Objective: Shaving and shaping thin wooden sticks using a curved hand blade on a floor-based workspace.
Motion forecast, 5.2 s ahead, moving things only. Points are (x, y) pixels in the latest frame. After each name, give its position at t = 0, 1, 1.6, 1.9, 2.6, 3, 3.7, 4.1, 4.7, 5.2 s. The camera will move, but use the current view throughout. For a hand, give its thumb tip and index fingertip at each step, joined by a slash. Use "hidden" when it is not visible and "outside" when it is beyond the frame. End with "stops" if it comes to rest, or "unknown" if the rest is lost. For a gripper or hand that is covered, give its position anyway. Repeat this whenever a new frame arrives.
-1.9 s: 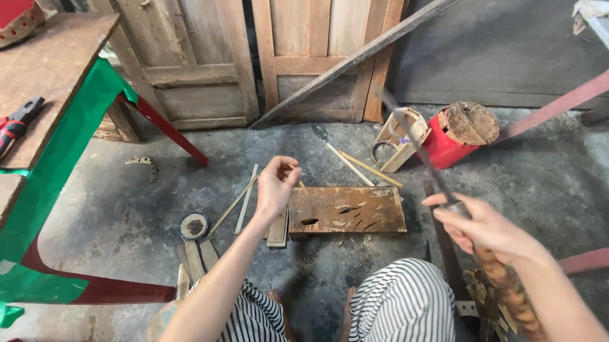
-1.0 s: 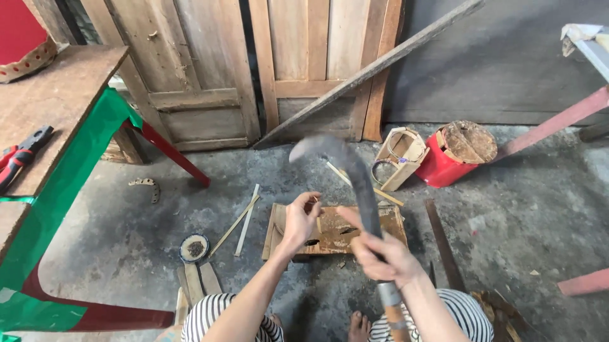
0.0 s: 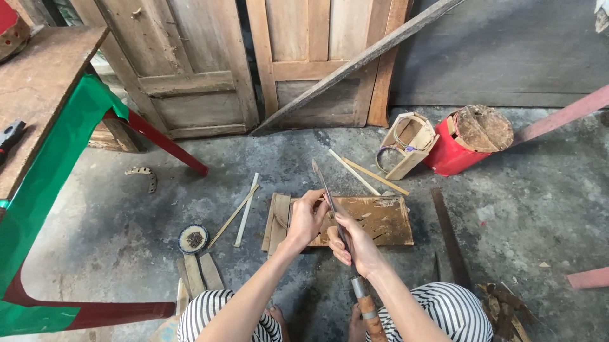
left hand: (325, 203)/(329, 193) (328, 204)/(333, 193) (328, 204)/(334, 197) (328, 204)/(335, 196) (330, 203)/(335, 199) (330, 203)/(336, 199) (329, 208)/(336, 196) (329, 206)/(336, 196) (329, 207)/(336, 196) (329, 207)/(331, 205)

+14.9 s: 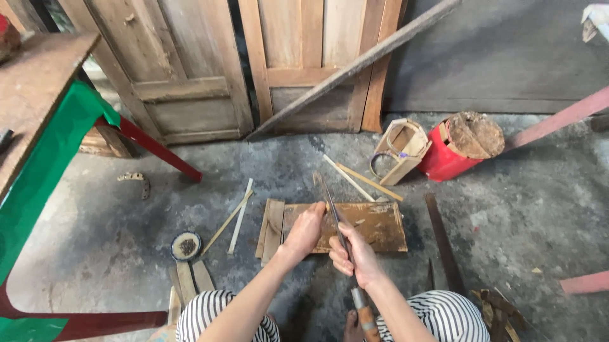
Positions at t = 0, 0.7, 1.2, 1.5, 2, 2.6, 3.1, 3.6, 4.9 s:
curved billhook blade with wooden handle: (351, 264) (346, 265) (345, 264) (345, 265) (343, 264) (360, 256) (372, 252) (377, 250) (353, 265)
thin yellow bamboo strip: (326, 208) (316, 216) (318, 217) (317, 218) (318, 220) (324, 211) (327, 211) (329, 211) (335, 195)
left hand: (319, 221)/(322, 217) (317, 202)/(317, 213) (315, 204)/(320, 214) (314, 207)/(319, 215) (314, 207)/(319, 217) (308, 209)/(309, 224) (298, 210)/(299, 223) (288, 215)/(287, 224) (268, 197)/(283, 210)
right hand: (342, 224)/(329, 205) (336, 226)/(326, 228) (335, 226)/(320, 218) (332, 228)/(318, 210) (329, 229)/(322, 210) (351, 219)/(341, 201) (364, 217)/(356, 201) (368, 217)/(362, 200) (332, 237)/(349, 197)

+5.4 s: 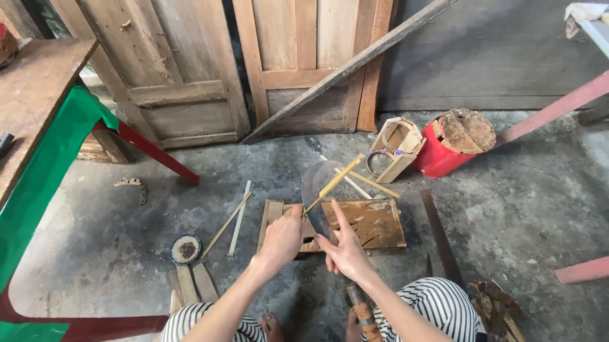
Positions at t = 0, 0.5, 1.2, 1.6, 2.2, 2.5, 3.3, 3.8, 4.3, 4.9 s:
curved billhook blade with wooden handle: (340, 258) (372, 248) (385, 257) (453, 278) (390, 293) (379, 278) (383, 276) (385, 270) (373, 258) (361, 259)
thin yellow bamboo strip: (324, 192) (271, 209) (234, 200) (231, 206) (229, 212) (225, 202) (260, 194) (315, 206) (344, 194) (330, 197)
left hand: (299, 221)/(299, 219) (231, 235)/(237, 231) (221, 217)/(226, 215) (221, 226)/(222, 222) (221, 233)/(224, 233) (217, 224)/(221, 222) (247, 212)/(259, 210) (282, 224)/(301, 213) (305, 199)/(309, 193) (312, 211)/(311, 231)
right hand: (319, 238)/(336, 204) (349, 221)/(357, 190) (375, 217)/(358, 193) (465, 224)/(409, 184) (380, 241)/(348, 214) (375, 249)/(349, 218) (375, 252)/(359, 210) (386, 224)/(354, 198) (361, 222)/(349, 202) (345, 222)/(333, 196)

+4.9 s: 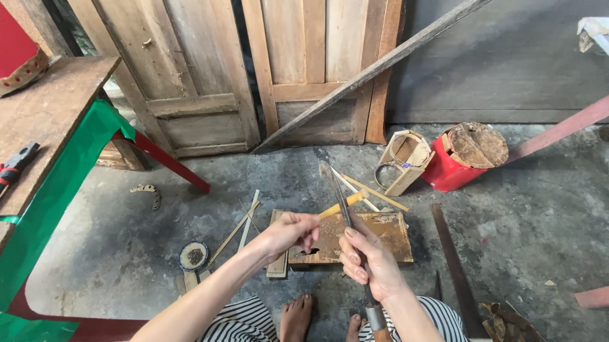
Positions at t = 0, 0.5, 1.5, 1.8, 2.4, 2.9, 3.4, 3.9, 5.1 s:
curved billhook blade with wooden handle: (364, 271) (373, 269) (362, 277) (352, 281) (374, 261) (382, 262) (358, 269) (369, 264) (374, 269)
thin yellow bamboo strip: (337, 208) (346, 208) (302, 210) (291, 222) (269, 216) (270, 215) (281, 223) (283, 211) (335, 212)
left hand: (318, 220)/(317, 240) (243, 198)/(248, 216) (290, 217)/(288, 228) (285, 227)/(285, 235) (255, 223)/(255, 237) (254, 223)/(256, 230) (279, 226)/(278, 235) (279, 208)/(278, 226) (279, 233)/(287, 235)
right hand: (350, 234)/(339, 207) (363, 228)/(356, 216) (342, 246)/(360, 213) (327, 254)/(333, 217) (357, 228)/(366, 207) (365, 224)/(377, 203) (336, 236)/(356, 201) (351, 230)/(357, 197) (360, 234)/(362, 203)

